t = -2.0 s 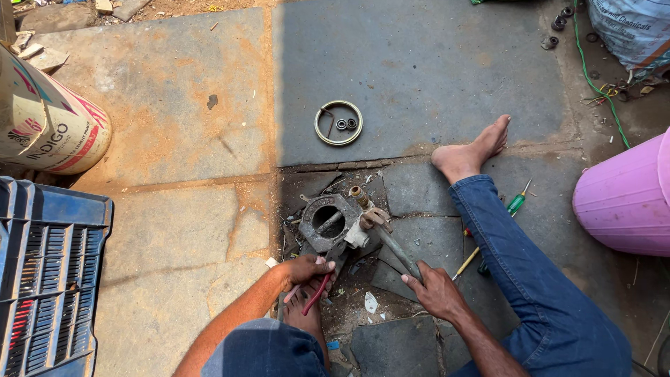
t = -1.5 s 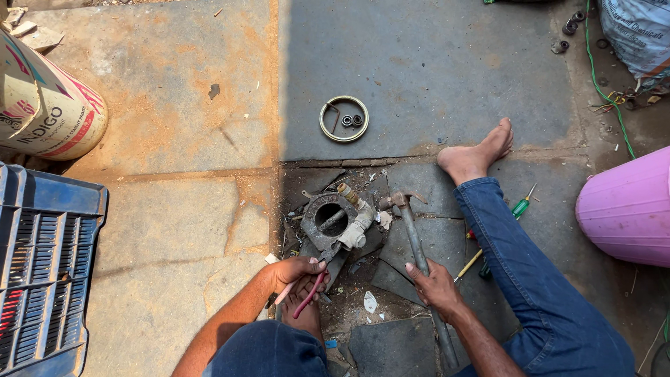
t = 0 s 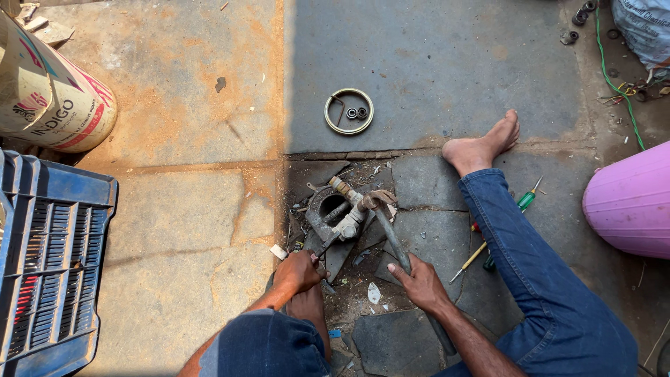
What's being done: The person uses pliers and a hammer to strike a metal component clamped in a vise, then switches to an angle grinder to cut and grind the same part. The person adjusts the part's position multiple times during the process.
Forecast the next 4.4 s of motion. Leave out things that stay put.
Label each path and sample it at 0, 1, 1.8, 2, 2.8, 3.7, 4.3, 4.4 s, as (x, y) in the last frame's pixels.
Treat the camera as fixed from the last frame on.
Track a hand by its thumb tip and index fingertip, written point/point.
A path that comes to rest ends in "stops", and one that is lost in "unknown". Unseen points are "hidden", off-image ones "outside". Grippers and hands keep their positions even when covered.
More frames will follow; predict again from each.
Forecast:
claw hammer: (401, 254) (430, 258) (404, 256) (426, 258) (400, 258) (401, 255) (411, 260) (416, 245)
red-handled pliers: (318, 251) (322, 239) (321, 241) (323, 236) (320, 239) (324, 241) (326, 246) (322, 237)
grey metal valve body: (348, 226) (356, 221) (356, 228) (355, 221) (351, 215) (351, 215) (361, 234) (355, 225)
pipe elbow with brass nozzle: (351, 196) (378, 200) (378, 221) (382, 205) (362, 189) (361, 186) (383, 233) (382, 222)
left hand: (326, 275)/(311, 270) (314, 245)/(310, 240) (313, 249)/(310, 243) (315, 252)/(311, 244) (321, 253)/(317, 249) (336, 263)/(320, 266) (317, 251)/(309, 250) (317, 252)/(311, 255)
right hand: (390, 265)/(401, 274) (424, 273)/(422, 273) (410, 270)/(411, 277) (424, 282)/(420, 281) (399, 261)/(400, 279) (400, 259)/(403, 275) (405, 258)/(412, 269) (416, 261)/(420, 267)

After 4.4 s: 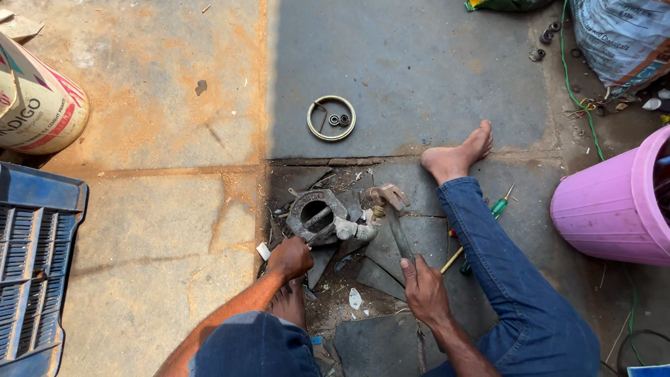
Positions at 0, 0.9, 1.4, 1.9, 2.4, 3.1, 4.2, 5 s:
claw hammer: (404, 248) (396, 258) (395, 256) (403, 248) (393, 258) (423, 252) (408, 227) (408, 227)
pipe elbow with brass nozzle: (371, 225) (366, 203) (363, 200) (358, 200) (370, 204) (378, 220) (373, 224) (366, 219)
left hand: (307, 255)/(300, 258) (314, 253)/(298, 247) (316, 251)/(305, 256) (324, 270)/(303, 273) (322, 266)/(306, 272) (317, 262)/(304, 267) (319, 259)/(307, 251) (304, 259)/(304, 248)
right hand: (405, 263)/(408, 269) (385, 262)/(394, 276) (385, 262)/(390, 275) (396, 255)/(399, 272) (391, 263)/(401, 275) (421, 258)/(429, 264) (376, 218)/(376, 234) (375, 207)/(374, 225)

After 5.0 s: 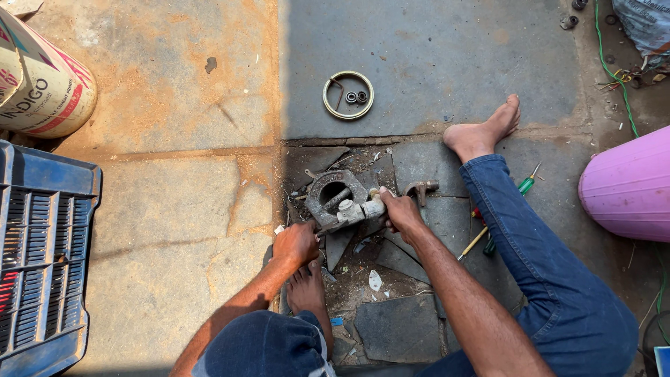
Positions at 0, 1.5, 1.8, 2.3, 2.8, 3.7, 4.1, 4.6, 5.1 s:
claw hammer: (422, 204) (398, 246) (432, 228) (395, 233) (395, 241) (444, 222) (401, 228) (409, 233) (415, 239)
red-handled pliers: (319, 232) (333, 223) (337, 223) (329, 224) (312, 230) (320, 212) (320, 205) stops
grey metal valve body: (349, 212) (349, 201) (352, 201) (349, 199) (342, 201) (349, 189) (350, 186) (352, 193) (354, 192)
pipe elbow with brass nozzle: (375, 204) (367, 192) (372, 189) (367, 188) (360, 194) (372, 188) (369, 187) (374, 197) (375, 196)
left hand: (312, 246)/(311, 235) (338, 245)/(326, 252) (339, 246)/(329, 249) (337, 241)/(325, 254) (318, 243)/(319, 248) (322, 236)/(308, 234) (314, 229)/(303, 231) (310, 232)/(305, 231) (306, 225)/(307, 219)
right hand: (383, 192)/(382, 211) (407, 259)/(401, 270) (437, 257)/(423, 259) (400, 251)/(407, 263) (399, 251)/(407, 262) (439, 252)/(434, 255) (405, 252)/(409, 258) (409, 245)/(413, 255) (411, 251)/(419, 262)

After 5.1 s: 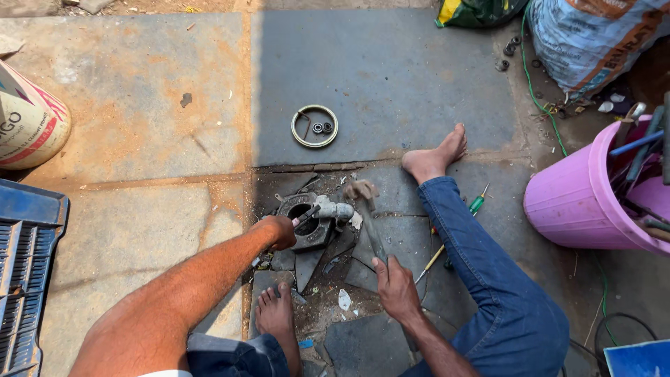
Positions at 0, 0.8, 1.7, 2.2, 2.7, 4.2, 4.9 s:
claw hammer: (377, 244) (435, 234) (454, 238) (377, 257) (373, 254) (385, 243) (371, 238)
red-handled pliers: (295, 222) (297, 218) (296, 224) (286, 220) (280, 226) (296, 134) (314, 128)
grey metal valve body: (325, 208) (326, 207) (328, 216) (321, 207) (323, 202) (333, 155) (321, 156)
pipe elbow with brass nozzle: (343, 212) (346, 212) (346, 222) (340, 211) (340, 194) (334, 177) (323, 180)
left hand: (279, 240)/(280, 236) (279, 238)/(281, 233) (279, 233)/(279, 226) (280, 234)/(280, 232) (294, 231)/(288, 235) (299, 144)/(294, 125) (313, 127)/(314, 119)
right hand: (375, 256)/(383, 267) (398, 257)/(398, 259) (422, 261)/(415, 266) (376, 262)/(381, 278) (371, 260)/(374, 280) (374, 240)/(378, 257) (364, 245)/(361, 257)

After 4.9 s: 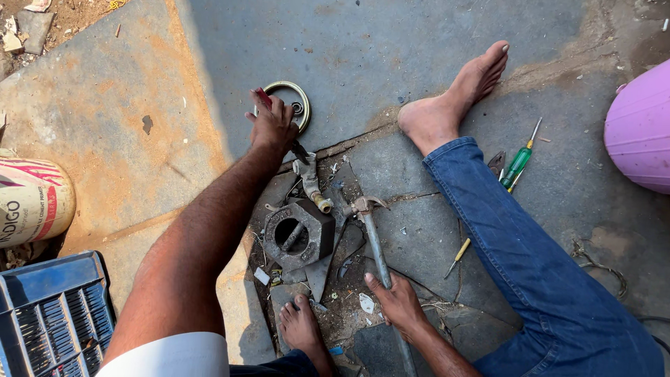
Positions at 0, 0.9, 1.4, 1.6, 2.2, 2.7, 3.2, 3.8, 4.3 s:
claw hammer: (380, 262) (381, 265) (389, 275) (364, 295) (328, 295) (336, 356) (326, 325) (347, 310) (344, 284)
red-handled pliers: (287, 136) (236, 241) (283, 286) (282, 289) (287, 282) (284, 294) (280, 291) (280, 288) (284, 278)
grey metal valve body: (306, 167) (260, 211) (301, 252) (299, 255) (299, 254) (306, 264) (301, 261) (303, 261) (301, 254)
pipe elbow with brass nozzle: (315, 195) (283, 192) (312, 226) (316, 228) (329, 215) (349, 229) (340, 225) (330, 222) (336, 213)
left hand: (284, 137)/(285, 125) (236, 261)/(223, 254) (284, 304)/(277, 300) (286, 308)/(277, 299) (290, 311)/(281, 298) (292, 306)/(274, 298) (278, 297)/(265, 290) (278, 296)/(261, 284) (281, 294)/(272, 277)
right hand: (368, 279)/(373, 283) (367, 279)/(375, 284) (378, 295)/(393, 300) (360, 326)/(374, 318) (338, 319)/(356, 317) outside (336, 359)/(349, 357) (349, 326)/(360, 335) (347, 299)/(361, 309)

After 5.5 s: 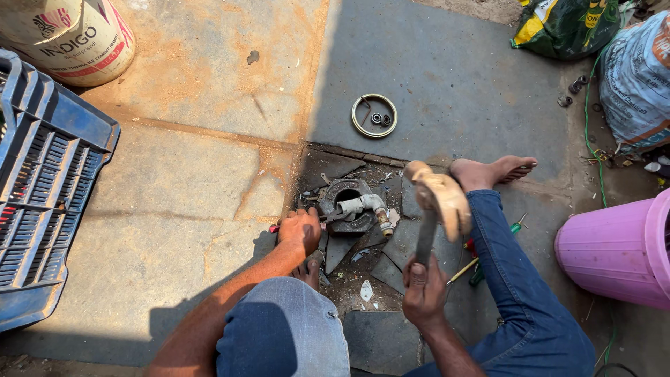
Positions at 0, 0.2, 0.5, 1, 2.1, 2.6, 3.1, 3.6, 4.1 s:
claw hammer: (427, 236) (377, 271) (519, 213) (429, 254) (409, 265) (412, 253) stops
red-handled pliers: (318, 219) (323, 228) (324, 219) (325, 223) (313, 244) (310, 254) (302, 260) (304, 247) (325, 199)
grey metal valve body: (350, 208) (351, 213) (352, 207) (347, 221) (335, 219) (327, 233) (318, 238) (321, 223) (352, 194)
pipe elbow with brass nozzle: (378, 209) (375, 210) (381, 212) hidden (422, 169) (417, 166) (407, 134) (375, 105) (375, 105)
left hand: (311, 231)/(307, 220) (312, 229)/(308, 217) (317, 231)/(312, 219) (320, 226)/(313, 220) (324, 257)/(315, 250) (318, 270)/(312, 257) (310, 276)/(307, 262) (319, 265)/(312, 251) (344, 215)/(345, 197)
right hand: (413, 263)/(405, 266) (375, 274)/(375, 291) (468, 282)/(440, 271) (429, 272)/(416, 286) (404, 276)/(415, 279) (437, 177)/(435, 161) (417, 141)/(420, 135) (411, 143)/(414, 135) (407, 277)/(406, 260)

